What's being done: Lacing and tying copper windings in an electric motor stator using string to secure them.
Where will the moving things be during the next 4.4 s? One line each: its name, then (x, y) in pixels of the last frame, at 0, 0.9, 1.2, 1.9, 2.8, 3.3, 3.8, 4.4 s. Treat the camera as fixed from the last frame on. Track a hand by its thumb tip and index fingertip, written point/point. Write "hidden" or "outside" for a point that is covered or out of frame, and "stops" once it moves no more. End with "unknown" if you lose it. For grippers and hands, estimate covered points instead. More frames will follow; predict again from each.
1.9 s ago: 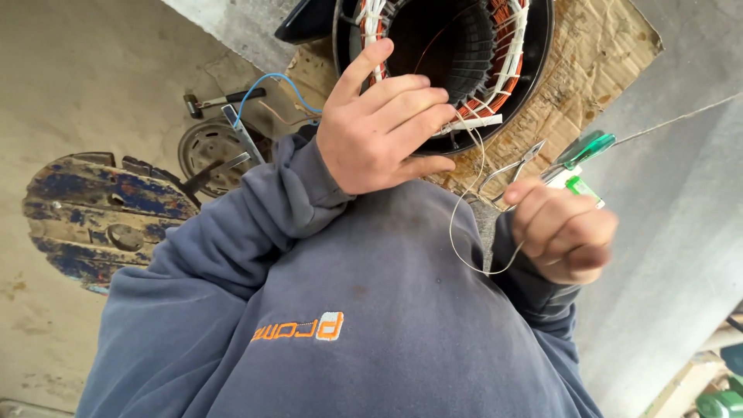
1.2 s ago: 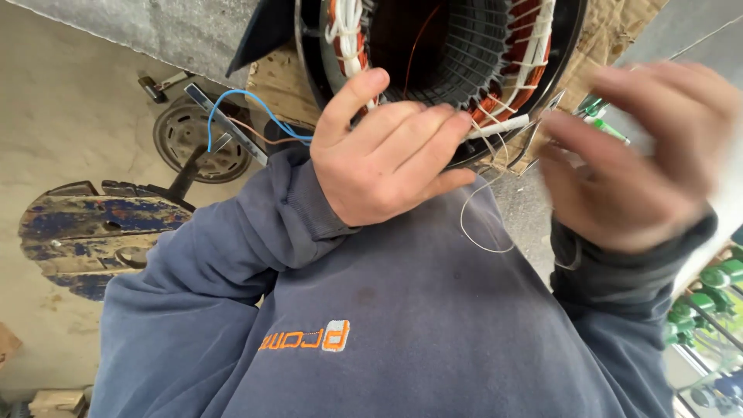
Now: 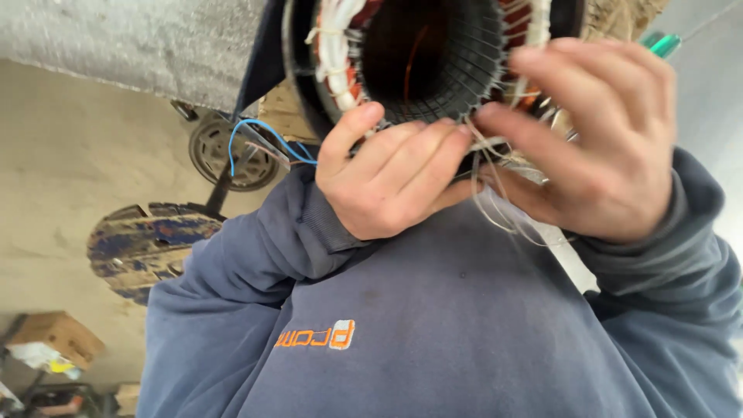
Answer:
electric motor stator with copper windings: (432, 46) (433, 68) (441, 69) (451, 71) (448, 71) (428, 19) (430, 0) (440, 4)
white lacing string: (493, 197) (510, 225) (542, 199) (573, 176) (562, 256) (477, 221) (475, 224) (499, 206)
left hand: (470, 169)/(466, 123) (468, 191)/(460, 146) (472, 190)/(461, 147) (482, 187)/(465, 143) (479, 181)/(462, 141) (403, 155)/(388, 88) (470, 134)/(420, 75) (480, 126)/(429, 67)
right hand: (500, 150)/(506, 109) (642, 292)/(643, 299) (665, 358)/(626, 343) (577, 204)/(626, 145) (617, 296)/(542, 262) (512, 354)/(507, 295) (624, 224)/(541, 220) (537, 309)/(534, 280)

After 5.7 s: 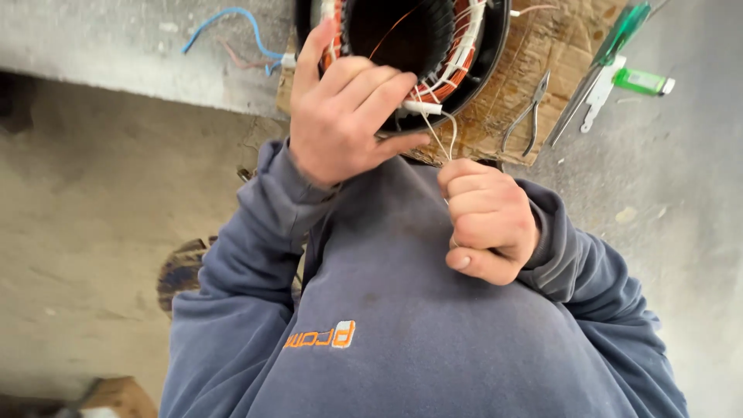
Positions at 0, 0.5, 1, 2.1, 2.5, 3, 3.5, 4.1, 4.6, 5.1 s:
electric motor stator with copper windings: (401, 29) (408, 26) (428, 41) (419, 39) (428, 38) (423, 33) (427, 31) (432, 33) (431, 40) (426, 47)
white lacing string: (447, 153) (456, 160) (472, 172) (475, 174) (494, 161) (465, 125) (461, 144) (483, 190) (510, 240) (522, 267)
left hand: (428, 140)/(400, 85) (427, 135)/(419, 88) (449, 135)/(423, 82) (419, 148)/(431, 111) (417, 144)/(436, 111) (420, 137)/(433, 107) (424, 135)/(442, 104) (426, 140)/(444, 108) (429, 146)/(444, 114) (424, 149)/(441, 114)
right hand: (449, 254)/(467, 246) (451, 273)/(439, 262) (463, 278)/(447, 262) (503, 258)/(477, 239) (624, 197)/(604, 170) (451, 126)/(456, 111) (469, 145)/(485, 112) (515, 229)/(503, 216) (618, 362)/(599, 350) (632, 379)/(604, 369)

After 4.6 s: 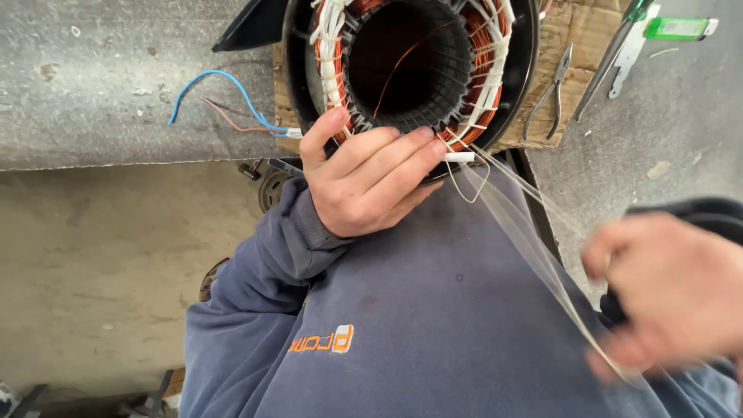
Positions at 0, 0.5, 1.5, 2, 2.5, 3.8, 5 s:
electric motor stator with copper windings: (410, 58) (406, 67) (412, 62) (420, 53) (387, 38) (387, 62) (383, 106)
white lacing string: (534, 250) (554, 268) (508, 162) (533, 169) (448, 204) (462, 224) (554, 270)
left hand: (430, 167)/(438, 137) (426, 169)/(434, 137) (425, 166)/(436, 134) (432, 160)/(443, 122) (453, 140)/(407, 83) (431, 156)/(417, 122) (528, 274)/(477, 240)
right hand: (660, 391)/(641, 371) (686, 391)/(653, 378) (525, 171)/(523, 146) (618, 209)/(503, 219) (502, 204)/(462, 196) (561, 286)/(533, 253) outside

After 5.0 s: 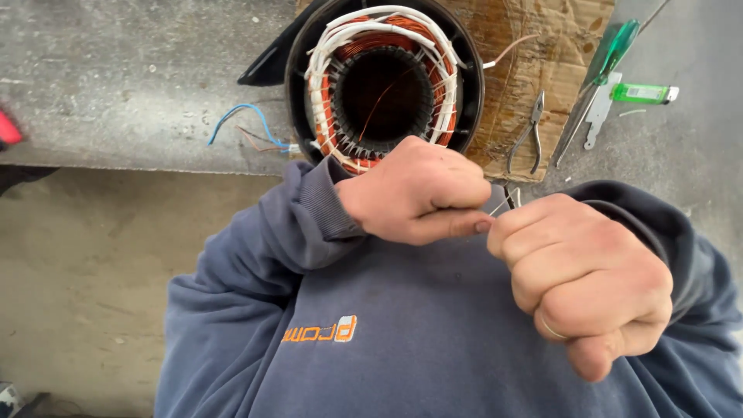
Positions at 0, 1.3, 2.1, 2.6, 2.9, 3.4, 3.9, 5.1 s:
electric motor stator with copper windings: (384, 93) (409, 105) (433, 108) (426, 106) (431, 104) (450, 98) (440, 100) (419, 100)
white lacing string: (502, 206) (507, 195) (544, 172) (533, 172) (533, 173) (534, 180) (524, 171) (522, 196)
left hand: (487, 231)/(448, 207) (494, 218)/(441, 213) (464, 221)/(411, 201) (459, 224)/(403, 196) (460, 217)/(403, 191) (469, 223)/(413, 192) (454, 211)/(411, 193) (482, 206)/(440, 200)
right hand: (609, 379)/(567, 329) (596, 332)/(558, 288) (476, 177)/(451, 103) (480, 161)/(463, 111) (480, 140)/(468, 116) (497, 141)/(484, 128) (495, 149)/(482, 139) (422, 166)/(422, 155)

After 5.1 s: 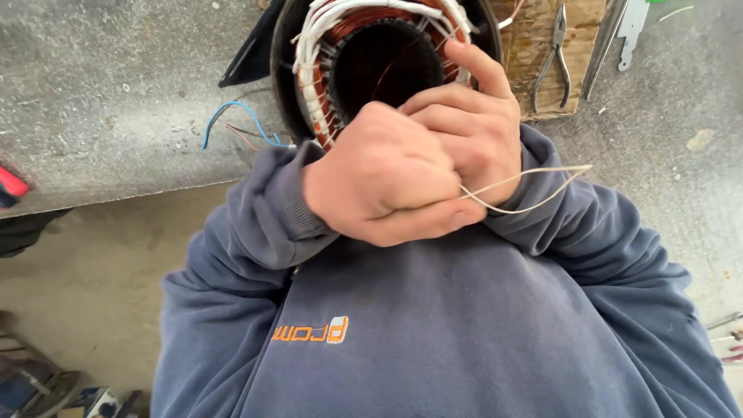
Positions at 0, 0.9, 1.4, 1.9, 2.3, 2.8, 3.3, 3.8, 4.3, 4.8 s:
electric motor stator with copper windings: (385, 67) (422, 45) (409, 47) (315, 76) (313, 79) (292, 75) (289, 67) (291, 66) (292, 62) (278, 71)
white lacing string: (528, 180) (579, 253) (556, 176) (414, 164) (393, 204) (378, 207) (376, 198) (369, 208) (341, 148) (322, 169)
left hand: (468, 214)/(419, 205) (462, 221)/(390, 195) (473, 209)/(416, 187) (361, 164)/(341, 141) (318, 139)/(307, 120) (321, 141)/(304, 128) (310, 129)/(296, 119) (317, 129)/(298, 120) (315, 128)/(296, 124) (304, 133)/(259, 94)
right hand: (407, 147)/(406, 133) (699, 348)/(639, 298) (605, 121)/(603, 92) (355, 133)/(348, 102) (359, 170)/(348, 156) (362, 179)/(349, 168) (354, 171)/(339, 157) (350, 173)/(334, 161) (361, 110)/(328, 98) (312, 118)/(304, 102)

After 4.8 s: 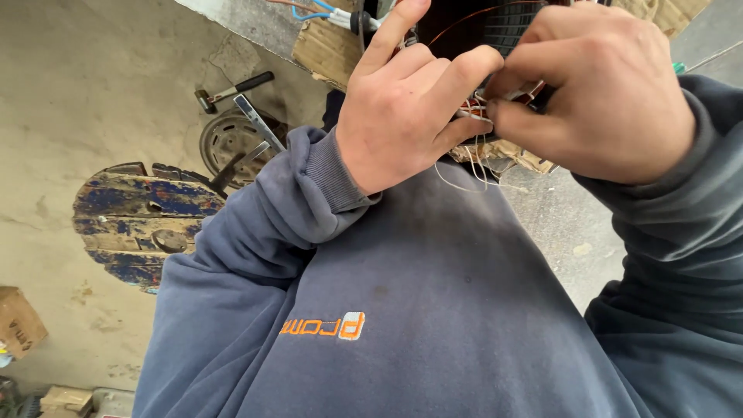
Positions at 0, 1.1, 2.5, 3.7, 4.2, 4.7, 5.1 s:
electric motor stator with copper windings: (482, 29) (478, 57) (477, 34) (506, 39) (514, 23) (522, 7) (478, 55)
white lacing string: (476, 168) (559, 232) (567, 151) (533, 131) (527, 130) (534, 160) (517, 168)
left hand: (476, 120)/(484, 59) (484, 130)/(496, 79) (487, 123)/(471, 108) (494, 72)/(474, 45) unknown
right hand: (499, 111)/(503, 88) (690, 351)/(636, 310) (590, 187)/(595, 184) (639, 167)/(571, 158) (594, 150)/(567, 161) (596, 212)/(580, 204) (574, 270)/(563, 241)

